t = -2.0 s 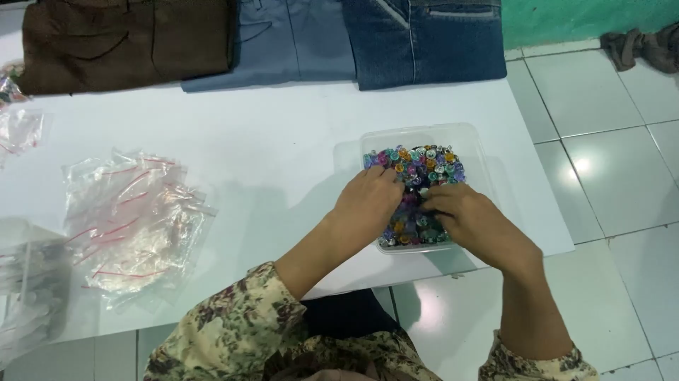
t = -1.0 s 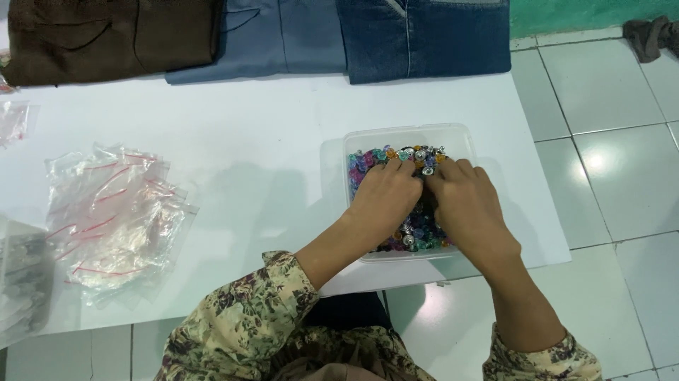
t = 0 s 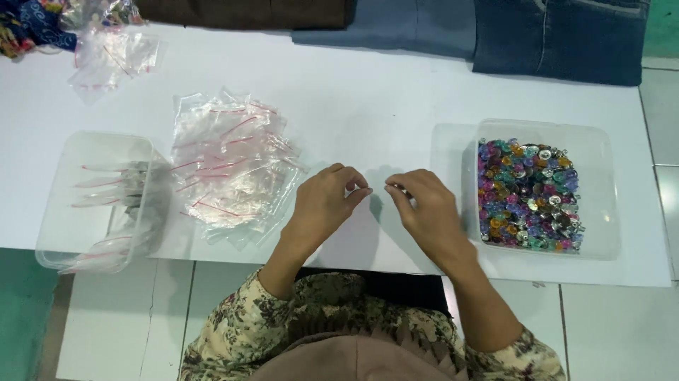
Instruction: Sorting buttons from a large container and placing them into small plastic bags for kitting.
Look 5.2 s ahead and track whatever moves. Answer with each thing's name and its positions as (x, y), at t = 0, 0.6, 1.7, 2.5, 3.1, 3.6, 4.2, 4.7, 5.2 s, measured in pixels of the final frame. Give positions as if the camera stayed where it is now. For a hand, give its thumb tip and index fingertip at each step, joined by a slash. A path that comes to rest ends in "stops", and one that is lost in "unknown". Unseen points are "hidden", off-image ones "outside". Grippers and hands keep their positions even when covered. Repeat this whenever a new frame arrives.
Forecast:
silver metal button: hidden hidden hidden hidden (369, 190) (378, 187) (388, 184) stops
silver metal button: hidden hidden hidden (546, 192) (391, 197) (383, 196) (373, 195) stops
left hand: (363, 193)/(361, 187) (485, 180)/(487, 175) (524, 191)/(526, 189) (525, 194)/(535, 190) (365, 196)/(372, 186) (384, 197)/(389, 186) (502, 218)/(511, 230) (518, 206)/(520, 205) (465, 186)/(471, 178)
right hand: (389, 187)/(387, 181) (518, 200)/(516, 189) (566, 215)/(546, 200) (548, 200)/(551, 185) (403, 203)/(393, 195) (413, 219)/(404, 204) (557, 232)/(540, 220) (541, 213)/(537, 209) (521, 197)/(525, 193)

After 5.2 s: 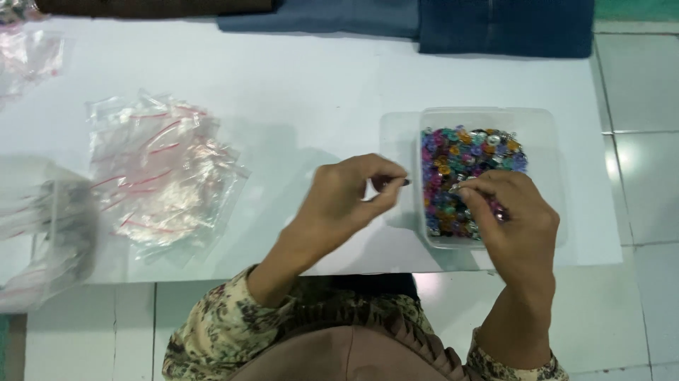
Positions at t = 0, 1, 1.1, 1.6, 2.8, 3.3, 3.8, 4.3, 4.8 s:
silver metal button: (404, 182) hidden hidden (339, 202) (339, 202) (339, 202) (339, 202) (339, 202) hidden
silver metal button: (456, 189) hidden hidden (322, 210) (322, 210) (322, 210) (322, 210) (322, 210) hidden
silver metal button: hidden hidden hidden hidden hidden hidden hidden (447, 174) (351, 189)
silver metal button: hidden hidden hidden hidden hidden hidden hidden (478, 178) (399, 203)
left hand: (399, 184)/(404, 175) (352, 195)/(358, 183) (391, 192)/(397, 179) (448, 150)/(462, 138) (451, 161)/(453, 159) (467, 136)/(467, 147) (478, 152)/(484, 133) (445, 184)/(451, 162) (354, 199)/(362, 176)
right hand: (462, 189)/(465, 184) (383, 231)/(383, 212) (434, 219)/(432, 202) (488, 185)/(468, 169) (511, 191)/(495, 183) (518, 162)/(504, 151) (495, 161)/(490, 150) (488, 175)/(471, 168) (406, 206)/(395, 196)

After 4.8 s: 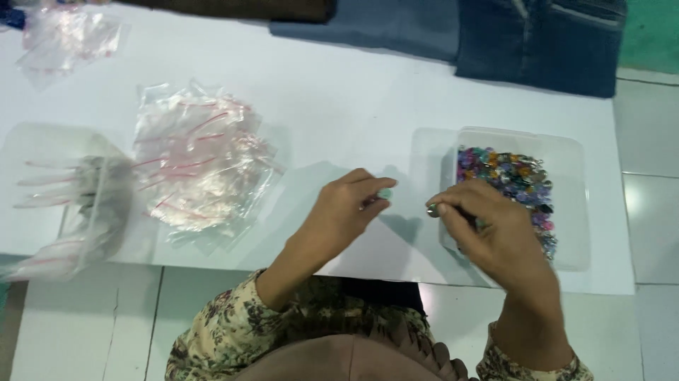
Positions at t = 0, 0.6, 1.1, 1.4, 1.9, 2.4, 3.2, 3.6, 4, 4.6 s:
silver metal button: (384, 194) (345, 210) (342, 208) stops
silver metal button: (433, 210) (364, 208) (367, 210) stops
left hand: (385, 203)/(395, 182) (343, 218)/(346, 196) (416, 221)/(427, 203) (456, 212)/(480, 209) (448, 199)/(472, 196) (454, 206)/(466, 214) (471, 194)/(484, 202) (475, 199)/(485, 197) (477, 198)/(488, 193) (475, 184)/(501, 171)
right hand: (441, 213)/(429, 202) (372, 209)/(369, 203) (441, 261)/(427, 239) (504, 239)/(500, 211) (526, 207)/(519, 197) (522, 226)/(508, 210) (518, 227)/(512, 206) (515, 211)/(513, 206) (516, 207)/(513, 206) (511, 222)/(493, 207)

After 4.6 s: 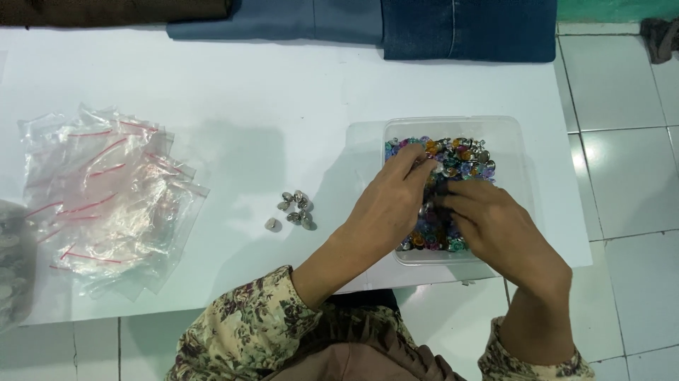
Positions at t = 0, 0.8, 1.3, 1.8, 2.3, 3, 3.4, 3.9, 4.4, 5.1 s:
silver metal button: hidden hidden hidden (422, 154) (423, 153) (426, 156) (428, 159) (430, 161) (412, 171) (264, 211)
left hand: (412, 179)/(436, 162) (415, 175)/(430, 179) (438, 180)/(436, 174) (418, 154)/(419, 157) (418, 157)/(419, 155) (419, 161)/(422, 154) (421, 162)/(423, 154) (422, 164)/(424, 156) (405, 177)/(410, 173) (261, 212)/(258, 209)
right hand: (457, 213)/(439, 198) (451, 171)/(445, 165) (444, 185)/(442, 171) (426, 199)/(419, 171) (465, 189)/(445, 185) (460, 171)/(442, 163) (456, 183)/(435, 175) (442, 185)/(434, 179) (435, 187)/(432, 173) (296, 199)/(298, 193)

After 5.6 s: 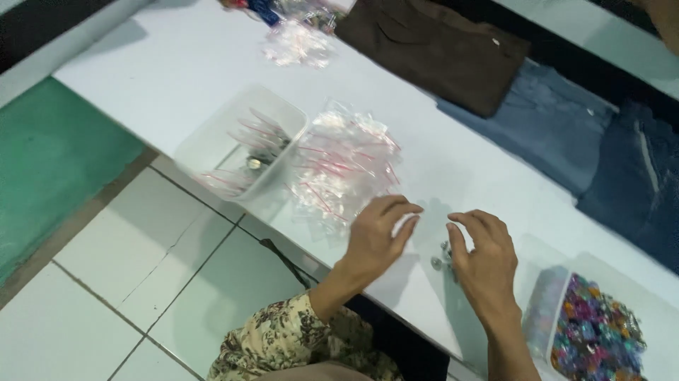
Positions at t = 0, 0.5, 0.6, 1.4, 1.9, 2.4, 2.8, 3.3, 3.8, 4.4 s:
small clear zip bag: hidden hidden hidden (449, 199) (471, 211) (474, 222) (462, 222) (455, 180) (460, 195) (464, 218)
left hand: (416, 217)/(418, 209) (358, 194)/(346, 167) (359, 195)/(345, 170) (440, 202)/(436, 203) (465, 212)/(464, 205) (472, 248)/(479, 203) (468, 248)/(480, 210) (463, 201)/(464, 167) (467, 217)/(469, 183) (472, 241)/(477, 205)
right hand: (451, 224)/(451, 217) (357, 141)/(363, 123) (360, 146)/(369, 127) (465, 205)/(463, 198) (477, 216)/(488, 208) (473, 224)/(474, 224) (473, 233)/(464, 228) (461, 253)/(440, 232) (449, 247)/(439, 239) (491, 220)/(492, 210)

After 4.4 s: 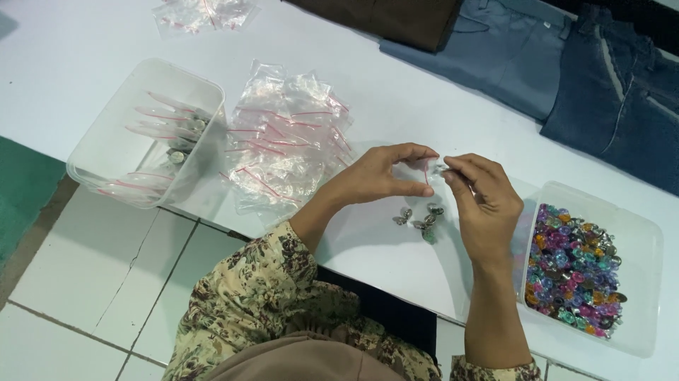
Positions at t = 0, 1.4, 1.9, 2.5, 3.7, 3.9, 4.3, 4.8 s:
small clear zip bag: (422, 173) (421, 172) (401, 118) (410, 128) (411, 129) (416, 137) (417, 145) (424, 174)
left hand: (433, 197)/(435, 156) (432, 199)/(435, 157) (416, 142)/(409, 97) (421, 154)/(417, 111) (420, 156)/(417, 113) (423, 163)/(422, 120) (425, 171)/(425, 129) (433, 198)/(437, 158)
right hand: (449, 170)/(449, 158) (451, 170)/(453, 163) (418, 205)/(414, 186) (414, 200)/(407, 193) (420, 222)/(423, 207) (421, 214)/(416, 206) (432, 190)/(431, 185) (447, 169)/(447, 163)

